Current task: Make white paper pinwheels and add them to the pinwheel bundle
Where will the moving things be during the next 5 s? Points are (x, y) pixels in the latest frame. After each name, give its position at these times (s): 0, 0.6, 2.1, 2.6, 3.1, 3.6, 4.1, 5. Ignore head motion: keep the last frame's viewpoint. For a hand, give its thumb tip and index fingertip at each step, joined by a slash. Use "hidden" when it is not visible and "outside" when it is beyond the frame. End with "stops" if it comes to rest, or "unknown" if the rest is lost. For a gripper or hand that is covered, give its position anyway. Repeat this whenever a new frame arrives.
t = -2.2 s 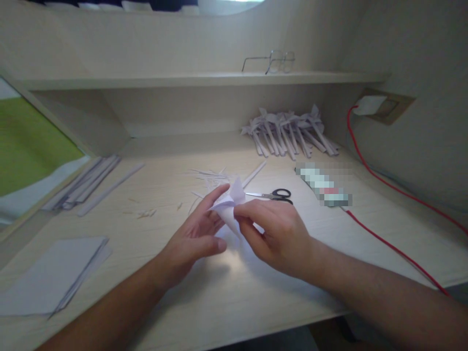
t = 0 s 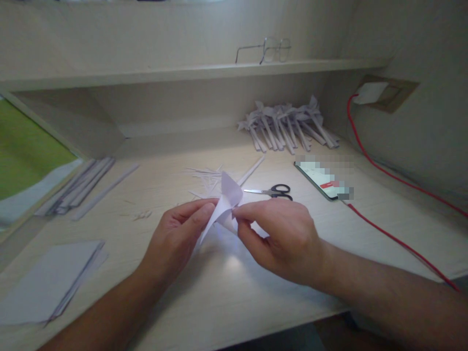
white paper pinwheel head: (226, 204) (229, 206) (228, 216) (227, 216) (226, 224) (226, 225) (223, 224) (220, 213)
left hand: (215, 206)/(225, 202) (220, 209)/(230, 204) (223, 213)/(224, 222) (221, 218)/(226, 217) (218, 229)/(223, 231) (220, 233)/(227, 235) (217, 229)/(224, 234) (215, 218)/(220, 223)
right hand: (241, 220)/(237, 223) (243, 221)/(242, 225) (231, 220)/(232, 218) (232, 221)/(234, 217) (232, 228)/(233, 226) (238, 226)/(236, 225) (234, 226)/(234, 222) (233, 222)/(232, 219)

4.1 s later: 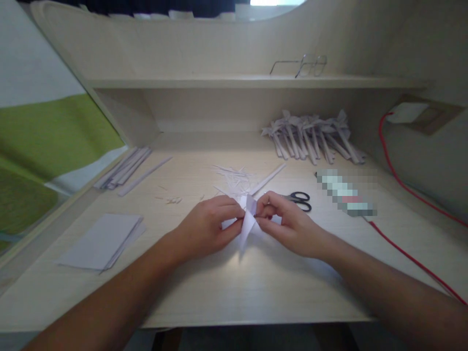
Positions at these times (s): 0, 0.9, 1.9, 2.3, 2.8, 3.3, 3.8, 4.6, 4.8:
white paper pinwheel head: (248, 217) (246, 207) (258, 206) (254, 204) (255, 202) (268, 189) (277, 180) (285, 179) (286, 180)
rolled white paper stick: (267, 180) (267, 180) (267, 180) (267, 180) (267, 180) (267, 180) (267, 180) (240, 185) (244, 192)
rolled white paper stick: hidden hidden hidden hidden (136, 153) (211, 168) hidden hidden hidden
left hand: (242, 221)/(247, 226) (241, 211)/(244, 216) (154, 162)/(147, 156) (144, 170)/(133, 165) (152, 158)/(131, 156) (203, 174)/(197, 175) (239, 173)/(232, 173) (238, 205)/(238, 202) (242, 199)/(247, 206)
right hand: (257, 220)/(258, 217) (258, 216)/(257, 214) (263, 204)/(259, 208) (259, 205)/(256, 208) (261, 203)/(258, 208) (273, 188)/(270, 193) (281, 179)/(278, 184) (290, 178)/(286, 181) (293, 179)/(289, 181)

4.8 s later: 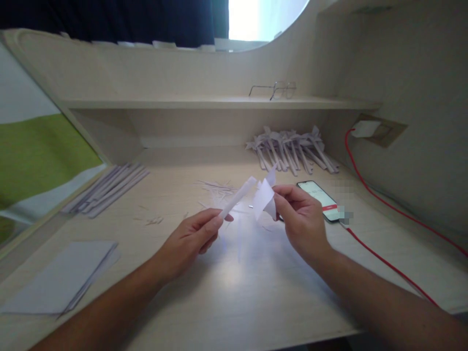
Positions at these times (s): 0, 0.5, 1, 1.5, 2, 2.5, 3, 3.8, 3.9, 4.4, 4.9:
white paper pinwheel head: (265, 196) (262, 198) (262, 198) (250, 193) (253, 201) (257, 197) (259, 185) (254, 197) (253, 197) stops
rolled white paper stick: (227, 209) (223, 212) (224, 214) (220, 215) (198, 206) (206, 207) (207, 205) (222, 210) stops
left hand: (224, 217)/(230, 223) (224, 224)/(218, 224) (227, 227)/(218, 226) (225, 226)/(222, 228) (211, 205)/(204, 210) (216, 209)/(213, 212) (215, 211)/(214, 213) (223, 219)/(230, 206) (223, 219)/(229, 204) (223, 220)/(227, 198) (222, 219)/(227, 198)
right hand: (270, 194)/(268, 196) (267, 198)/(266, 201) (267, 197)/(265, 201) (264, 201)/(264, 207) (262, 193)/(268, 205) (261, 195)/(267, 199) (260, 184)/(264, 193) (256, 193)/(257, 203) (256, 193)/(258, 204) (254, 195)/(254, 207) (253, 201)/(253, 208)

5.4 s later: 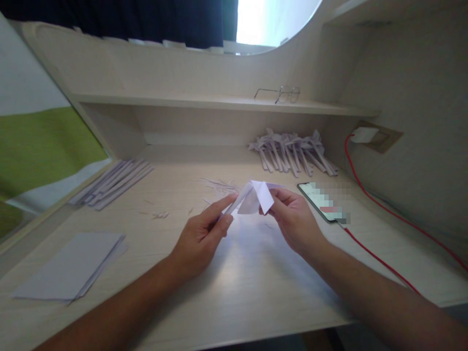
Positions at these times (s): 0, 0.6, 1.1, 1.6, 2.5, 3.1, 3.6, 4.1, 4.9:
white paper pinwheel head: (257, 196) (254, 188) (247, 201) (245, 211) (247, 205) (249, 205) (248, 206) (248, 212) (256, 192)
rolled white paper stick: (231, 209) (223, 237) (224, 235) (229, 239) (219, 232) (224, 209) (226, 209) (232, 210) (233, 249)
left hand: (231, 218)/(236, 197) (237, 218)/(239, 207) (236, 214)/(238, 219) (239, 220)/(239, 226) (228, 219)/(228, 225) (224, 211)/(230, 211) (226, 215)/(233, 205) (227, 217)/(234, 207) (245, 205)/(245, 204)
right hand: (260, 195)/(261, 208) (256, 192)/(263, 210) (252, 202)/(262, 209) (246, 215)/(247, 203) (248, 212)/(243, 208) (253, 211)/(253, 210) (252, 211)/(254, 213) (246, 215)/(252, 217) (257, 196)/(267, 198)

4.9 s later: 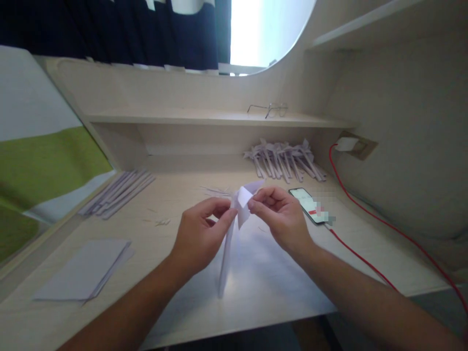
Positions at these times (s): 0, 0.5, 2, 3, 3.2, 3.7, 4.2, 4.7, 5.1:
white paper pinwheel head: (245, 200) (224, 183) (301, 145) (293, 179) (293, 179) (290, 175) (291, 174) (294, 172) (284, 164)
rolled white paper stick: (227, 249) (246, 227) (307, 164) hidden hidden hidden hidden hidden hidden
left hand: (237, 211)/(238, 210) (234, 197)/(233, 198) (223, 208)/(221, 205) (205, 208)/(201, 203) (207, 210)/(203, 206) (208, 212)/(205, 208) (210, 212)/(207, 208) (209, 212)/(206, 207) (212, 209)/(210, 206)
right hand: (246, 203)/(256, 204) (253, 247)/(255, 250) (304, 175)/(308, 173) (301, 172)/(305, 167) (294, 170)/(297, 166) (295, 171)/(298, 167) (294, 172)/(297, 168) (296, 169)/(299, 165) (288, 167)/(289, 168)

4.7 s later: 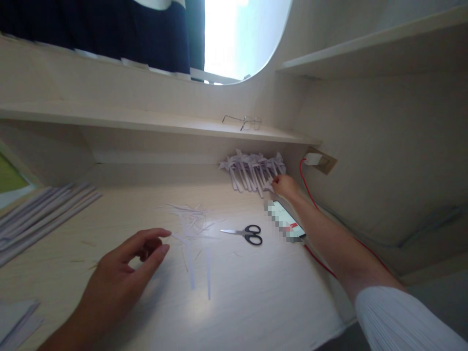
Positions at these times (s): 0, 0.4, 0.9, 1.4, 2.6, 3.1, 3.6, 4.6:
white paper pinwheel head: (269, 185) (260, 182) (181, 263) (185, 270) (199, 258) (202, 261) (204, 256) (204, 249)
left hand: (169, 246)/(167, 238) (172, 244)/(171, 238) (185, 275)/(187, 261) (193, 277)/(196, 261) (192, 267)/(197, 265) (193, 266)/(200, 259) (206, 266)/(204, 259) (202, 256)/(203, 247)
right hand: (271, 182)/(274, 178) (264, 183)/(265, 184) (203, 281)/(190, 292) (213, 285)/(197, 294) (207, 263)/(210, 262) (218, 247)/(215, 242) (209, 270)/(206, 256) (228, 240)/(232, 226)

